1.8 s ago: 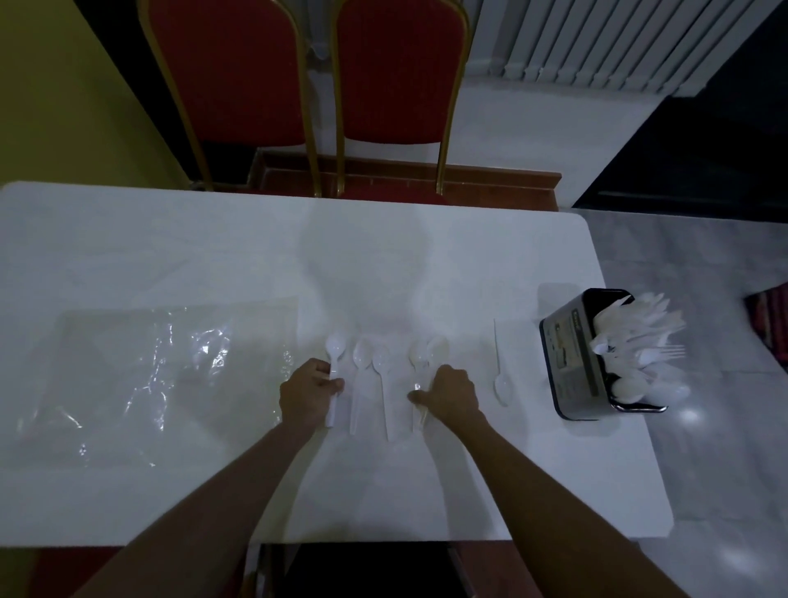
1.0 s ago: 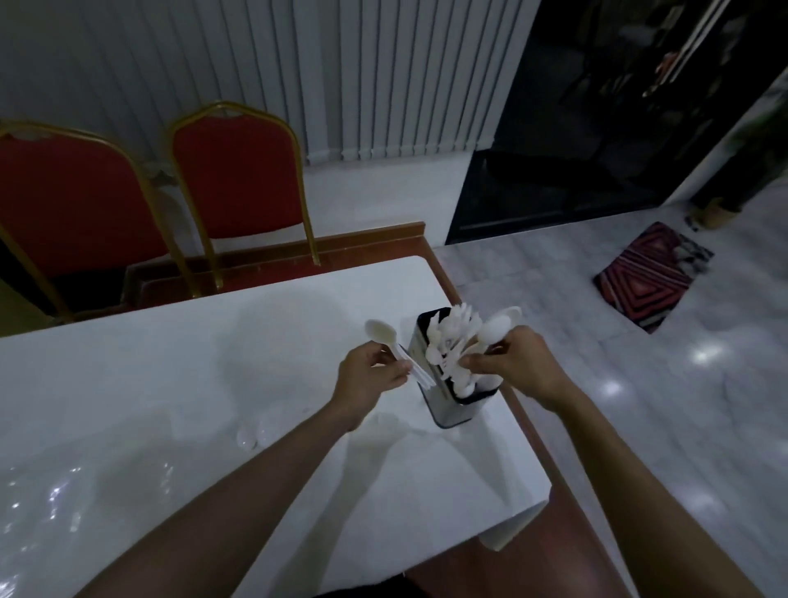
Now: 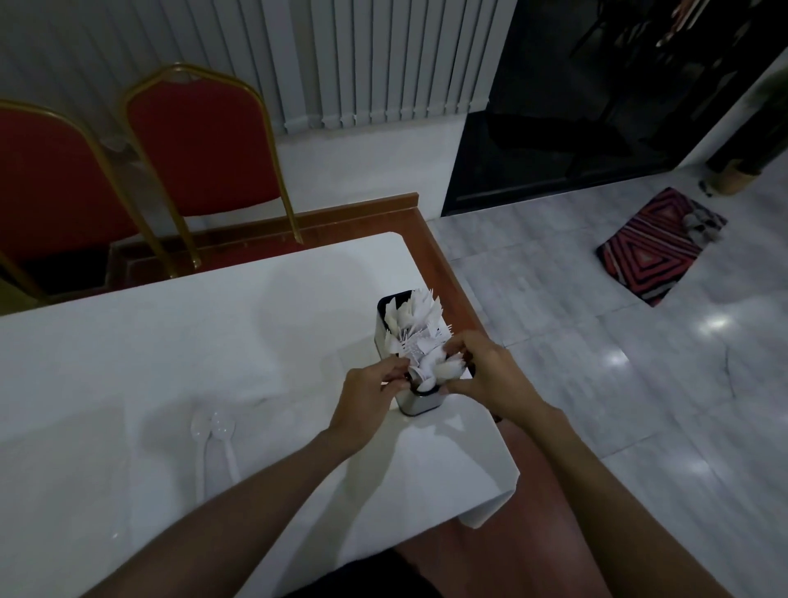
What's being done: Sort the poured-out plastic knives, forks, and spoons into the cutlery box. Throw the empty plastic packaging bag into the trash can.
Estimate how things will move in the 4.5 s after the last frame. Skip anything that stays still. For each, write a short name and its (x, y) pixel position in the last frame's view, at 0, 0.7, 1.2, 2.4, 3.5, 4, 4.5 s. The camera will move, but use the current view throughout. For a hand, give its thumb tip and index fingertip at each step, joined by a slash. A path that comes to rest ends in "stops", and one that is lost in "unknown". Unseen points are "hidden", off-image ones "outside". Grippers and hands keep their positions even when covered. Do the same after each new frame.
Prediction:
white plastic spoon: (199, 451) (200, 450) (201, 450) (322, 332) (412, 366) hidden hidden
white plastic spoon: hidden hidden (322, 402) (382, 329) (436, 370) hidden hidden
left hand: (403, 381)/(410, 364) (221, 442)/(215, 435) (207, 472)/(193, 477) (327, 350)/(329, 347) (403, 377)/(409, 368) (385, 390)/(400, 382) (356, 339)/(365, 296)
right hand: (440, 393)/(446, 357) (353, 391)/(334, 379) (335, 413)/(331, 397) (379, 339)/(392, 322) (425, 384)/(427, 357) (418, 406)/(444, 344) (391, 399)/(444, 374)

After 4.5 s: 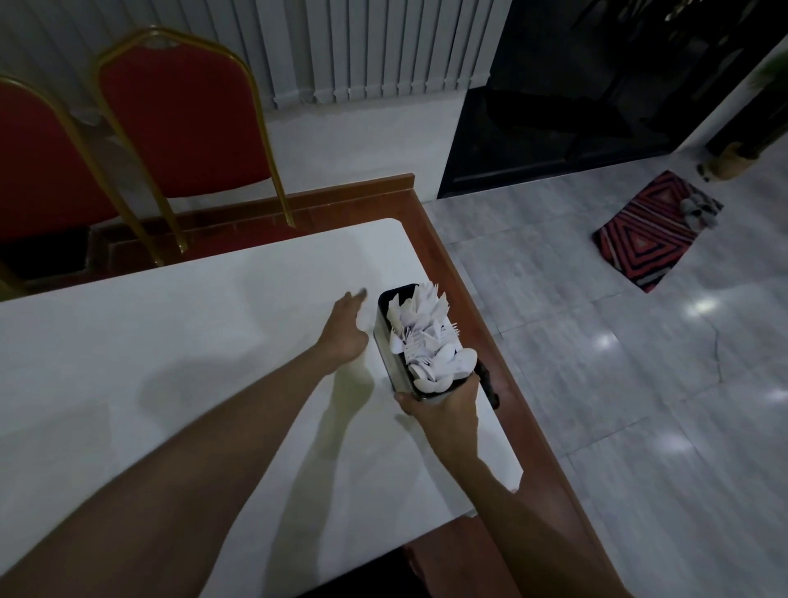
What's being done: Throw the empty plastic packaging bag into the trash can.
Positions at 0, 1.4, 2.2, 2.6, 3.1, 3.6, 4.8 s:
metal cutlery box with black rim: (419, 348) (215, 307) stops
clear plastic bag: (49, 475) (49, 475) outside (23, 563) outside outside (10, 596)
left hand: (356, 336)/(365, 290) (177, 350)/(147, 323) (112, 469)/(124, 480) (42, 503)/(59, 520) (5, 552)/(21, 551) outside outside
right hand: (393, 401)/(448, 373) (257, 315)/(269, 266) (211, 431)/(201, 429) (102, 510)/(103, 475) (58, 554)/(72, 510) (73, 594)/(35, 572) (77, 511)/(103, 504)

